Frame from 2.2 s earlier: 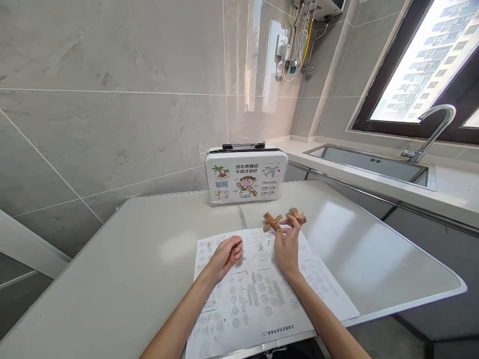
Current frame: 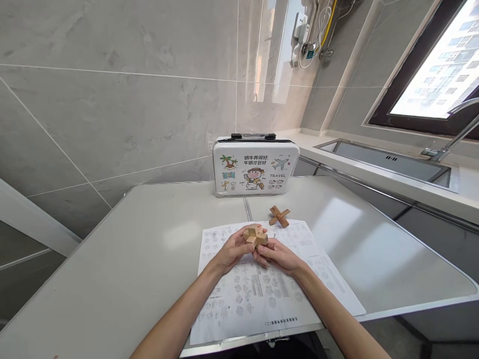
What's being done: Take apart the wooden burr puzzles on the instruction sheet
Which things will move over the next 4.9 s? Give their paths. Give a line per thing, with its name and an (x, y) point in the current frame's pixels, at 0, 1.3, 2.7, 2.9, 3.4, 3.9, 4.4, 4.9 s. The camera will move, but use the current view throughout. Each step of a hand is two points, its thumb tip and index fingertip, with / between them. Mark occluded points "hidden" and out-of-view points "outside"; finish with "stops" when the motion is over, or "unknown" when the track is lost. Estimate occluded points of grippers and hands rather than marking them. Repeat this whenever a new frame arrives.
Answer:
left hand: (254, 249)/(261, 228) (257, 235)/(249, 219) (251, 240)/(241, 221) (247, 239)/(240, 223) (252, 246)/(247, 231) (258, 252)/(249, 232) (260, 249)/(251, 229) (256, 246)/(248, 227)
right hand: (257, 248)/(258, 259) (255, 236)/(254, 231) (261, 229)/(262, 231) (260, 230)/(262, 231) (261, 233)/(266, 236) (262, 234)/(263, 234) (258, 237)/(260, 241) (259, 236)/(257, 239)

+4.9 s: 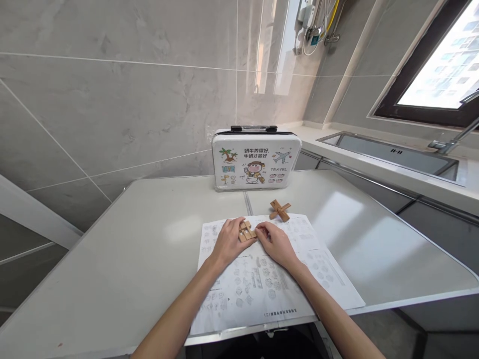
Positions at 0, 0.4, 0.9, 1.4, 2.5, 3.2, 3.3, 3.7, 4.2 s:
small light wooden burr puzzle: (246, 231) (224, 221) (213, 219) stops
cross-shaped three-plank wooden burr puzzle: (280, 210) (280, 210) (280, 210) (280, 210) (279, 209) (261, 214) (257, 217) (253, 228) (252, 231)
left hand: (255, 239)/(247, 221) (232, 228)/(225, 211) (222, 225)/(214, 210) (227, 224)/(219, 206) (256, 244)/(256, 249) (250, 226)/(247, 226) (250, 225)/(244, 220) (262, 242)/(252, 214) (264, 248)/(252, 217)
right hand: (258, 230)/(257, 233) (258, 228)/(257, 232) (258, 228)/(257, 232) (262, 223)/(261, 230) (282, 211)/(281, 214) (265, 220)/(268, 234) (264, 222)/(267, 235) (265, 224)/(273, 239) (259, 225)/(260, 228)

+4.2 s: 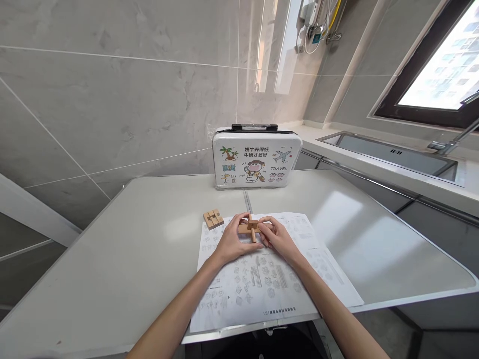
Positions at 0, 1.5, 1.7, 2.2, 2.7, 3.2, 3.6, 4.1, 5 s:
cross-shaped three-plank wooden burr puzzle: (251, 229) (248, 221) (246, 221) (245, 221) (245, 221) (255, 226) (256, 225) (255, 224) (260, 227)
left hand: (263, 247)/(252, 215) (241, 218)/(251, 219) (232, 210)/(250, 219) (232, 209)/(251, 219) (234, 212)/(252, 219) (258, 232)/(255, 219) (259, 236)/(253, 220) (260, 238)/(253, 220) (257, 224)/(262, 223)
right hand: (259, 224)/(259, 227) (267, 217)/(271, 221) (263, 222)/(266, 225) (262, 226)/(263, 228) (264, 225)/(262, 219) (254, 236)/(250, 223) (255, 233)/(252, 221) (256, 233)/(251, 222) (256, 229)/(255, 226)

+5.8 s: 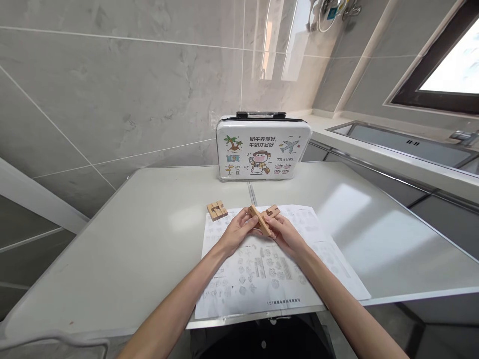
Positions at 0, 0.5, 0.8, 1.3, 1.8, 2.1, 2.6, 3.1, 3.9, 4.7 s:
cross-shaped three-plank wooden burr puzzle: (261, 220) (262, 221) (261, 221) (260, 220) (263, 219) (261, 218) (256, 221) (255, 223) (249, 222) (238, 215)
left hand: (260, 218)/(261, 214) (262, 220)/(266, 213) (260, 219)/(263, 214) (258, 218)/(262, 213) (254, 215)/(246, 202) (248, 218)/(245, 207) (244, 219)/(245, 212) (247, 219)/(247, 212) (259, 230)/(257, 213) (246, 221)/(248, 207)
right hand: (265, 216)/(266, 226) (266, 215)/(259, 219) (266, 216)/(271, 230) (272, 211)/(278, 230) (283, 206)/(282, 214) (279, 209)/(275, 212) (270, 216)/(267, 221) (266, 218)/(264, 221) (261, 224)/(256, 222) (255, 234)/(247, 221)

